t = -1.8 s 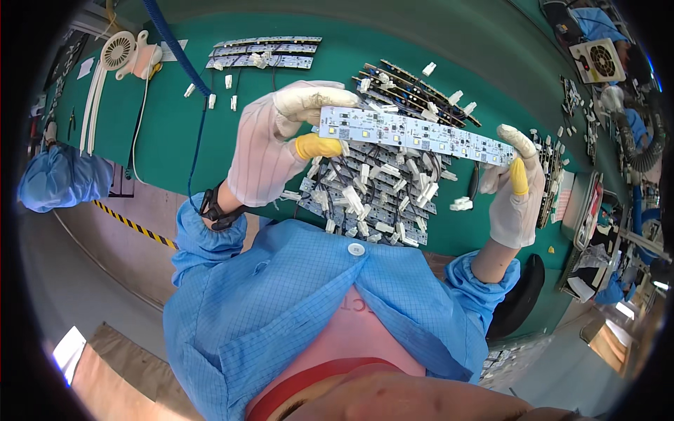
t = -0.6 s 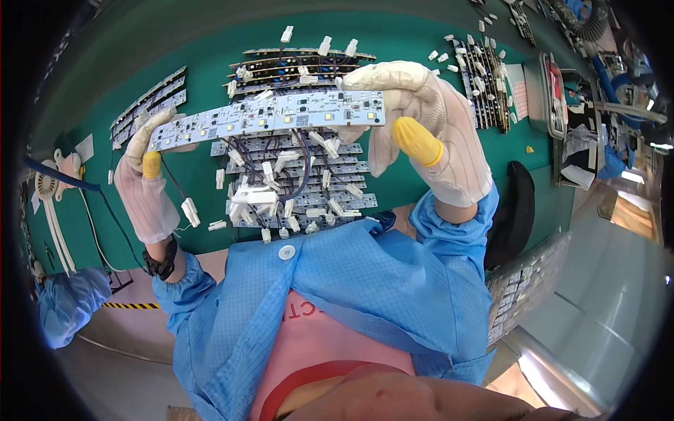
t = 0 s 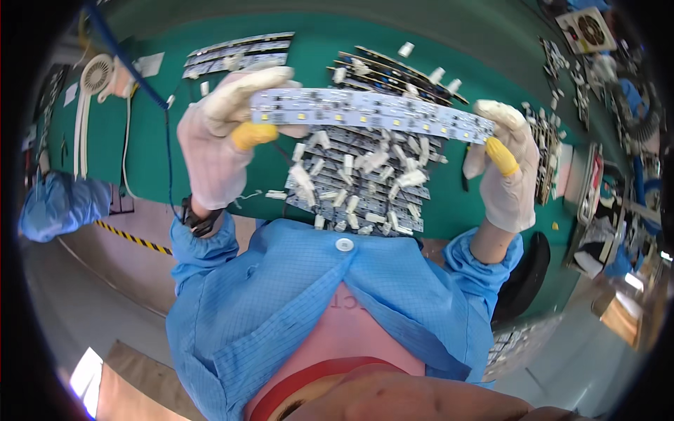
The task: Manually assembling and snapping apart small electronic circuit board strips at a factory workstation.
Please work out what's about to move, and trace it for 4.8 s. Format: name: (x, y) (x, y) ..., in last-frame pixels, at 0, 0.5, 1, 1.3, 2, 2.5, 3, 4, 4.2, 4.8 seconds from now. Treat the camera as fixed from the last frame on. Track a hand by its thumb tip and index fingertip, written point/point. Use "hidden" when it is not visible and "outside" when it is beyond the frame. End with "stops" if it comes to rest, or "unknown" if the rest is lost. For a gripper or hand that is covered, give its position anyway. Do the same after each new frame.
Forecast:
long white LED circuit strip: (375, 109) (375, 102) (375, 102) (385, 103) (364, 95) (247, 31) stops
long white LED circuit strip: (413, 72) (413, 72) (413, 72) (413, 72) (413, 72) (413, 72) (396, 63) (396, 124) (401, 123) (383, 121)
left hand: (277, 127)/(278, 67) (272, 99)/(270, 56) (261, 121)/(276, 71) (266, 85)/(279, 76) (245, 87)/(274, 46) (192, 39)/(200, 27) (189, 57)/(205, 24) (322, 142)/(328, 86) (322, 153)/(324, 96) (279, 132)/(286, 73)
right hand: (516, 156)/(481, 104) (500, 152)/(482, 102) (507, 147)/(464, 93) (507, 147)/(467, 119) (460, 144)/(456, 105) (470, 79)/(475, 60) (442, 94)/(431, 80) (494, 128)/(477, 116) (507, 142)/(487, 112) (498, 153)/(482, 120)

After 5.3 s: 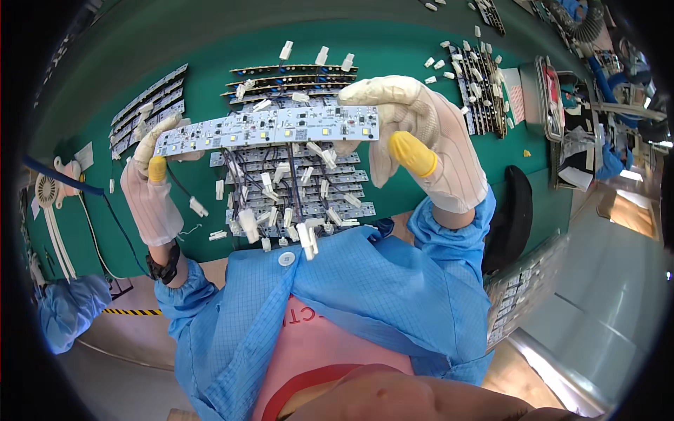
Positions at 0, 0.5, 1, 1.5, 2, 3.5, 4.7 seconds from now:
long white LED circuit strip: (265, 127) (253, 127) (243, 118) (246, 119) (256, 122) (256, 130) (155, 75)
left hand: (163, 144)/(172, 123) (166, 178)/(156, 129) (163, 156)/(156, 115) (164, 152)/(160, 109) (158, 129)/(157, 105) (158, 138)/(166, 125) (151, 135)/(146, 90)
right hand: (394, 137)/(352, 90) (389, 116)/(367, 73) (382, 112)/(357, 72) (380, 116)/(361, 71) (367, 144)/(337, 87) (351, 135)/(343, 134) (370, 66)/(356, 38)

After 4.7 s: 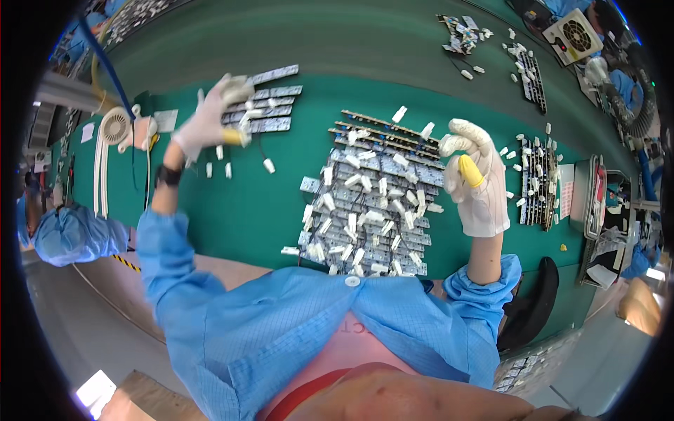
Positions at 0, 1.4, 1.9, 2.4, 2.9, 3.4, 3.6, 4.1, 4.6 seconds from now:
bunch of small wired circuit boards: (461, 35) (442, 79) (426, 133) (416, 132) (416, 132) (416, 132) (416, 132) (416, 132) (425, 138)
clear plastic tray: hidden hidden hidden hidden outside (421, 46) (419, 44) (430, 43) (430, 43)
small batch of long LED strips: (531, 79) (531, 79) (531, 79) (531, 79) (531, 79) (498, 54) (495, 53) (493, 53) (498, 58)
left hand: (240, 134)/(248, 90) outside outside outside (329, 2)/outside (342, 71)/(359, 54) (335, 70)/(354, 51) (400, 83)/(423, 67) (401, 115)/(433, 109)
right hand: (468, 157)/(456, 123) (450, 91)/(430, 77) (422, 84)/(408, 62) (438, 81)/(442, 57) (470, 50)/(486, 34) (490, 74)/(502, 61) (493, 73)/(497, 64) (506, 68)/(500, 59) (491, 41)/(491, 32)

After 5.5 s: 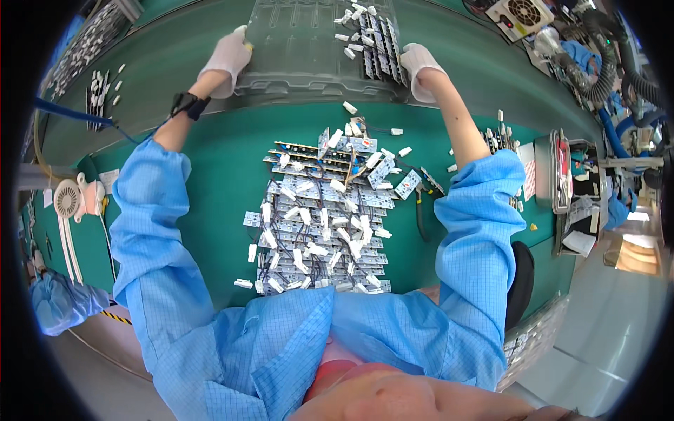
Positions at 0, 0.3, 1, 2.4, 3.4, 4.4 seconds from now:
clear plastic tray: (321, 44) (292, 56) (309, 69) stops
large batch of long LED strips: (500, 145) (500, 145) (500, 145) (502, 147) (300, 39) (300, 60)
left hand: (245, 44)/(242, 26) (213, 67)/(211, 48) (249, 84)/(266, 61) (299, 98)/(320, 89) (227, 96)/(221, 70) (294, 182)/(305, 174)
right hand: (401, 63)/(401, 56) (370, 60)/(373, 50) (542, 128)/(543, 107) (493, 160)/(499, 147) (243, 29)/outside (435, 155)/(422, 136)

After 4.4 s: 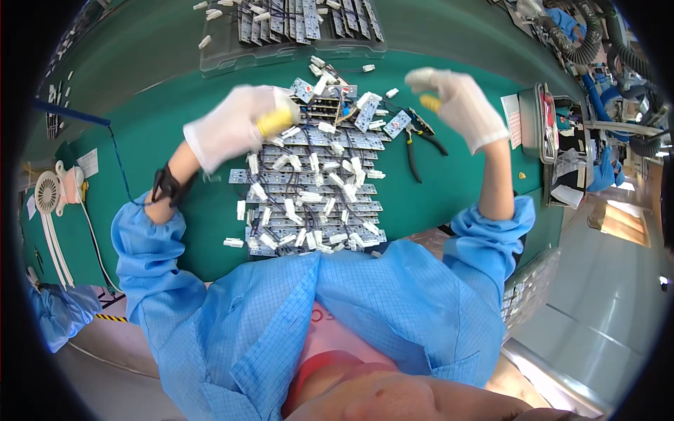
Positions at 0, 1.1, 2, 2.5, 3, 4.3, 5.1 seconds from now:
short white LED board: (397, 124) (314, 164) (309, 179) (268, 161) (236, 161) (314, 175) (310, 178)
left hand: (281, 128)/(293, 120) (299, 183)/(282, 142) (299, 199)/(293, 170) (259, 190)/(245, 151) (233, 185)/(207, 149) (302, 213)/(291, 162) (289, 206)/(281, 158)
right hand: (426, 99)/(412, 80) (352, 169)/(335, 139) (327, 169)/(329, 138) (345, 142)/(357, 102) (511, 101)/(523, 100) (349, 181)/(333, 149) (344, 199)/(333, 141)

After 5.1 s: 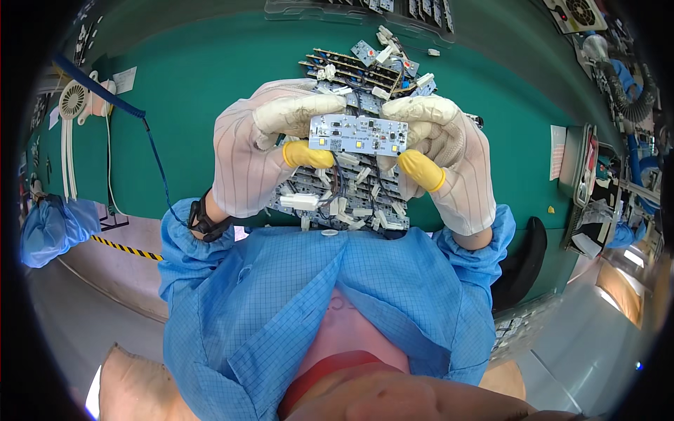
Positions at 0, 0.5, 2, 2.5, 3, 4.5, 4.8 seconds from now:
short white LED board: (358, 135) (360, 137) (222, 59) stops
short white LED board: (475, 121) (475, 121) (482, 117) (377, 150) (361, 134) (348, 105) (349, 105)
left hand: (327, 158)/(334, 105) (334, 167)/(334, 110) (163, 57)/(169, 25) (349, 163)/(367, 107) (338, 152)/(339, 112) (303, 136)/(313, 111) (300, 139)/(317, 110)
right hand: (392, 162)/(392, 104) (392, 158)/(396, 101) (483, 119)/(485, 92) (387, 150)/(375, 100) (397, 125)/(419, 81) (369, 140)/(435, 67) (374, 132)/(445, 62)

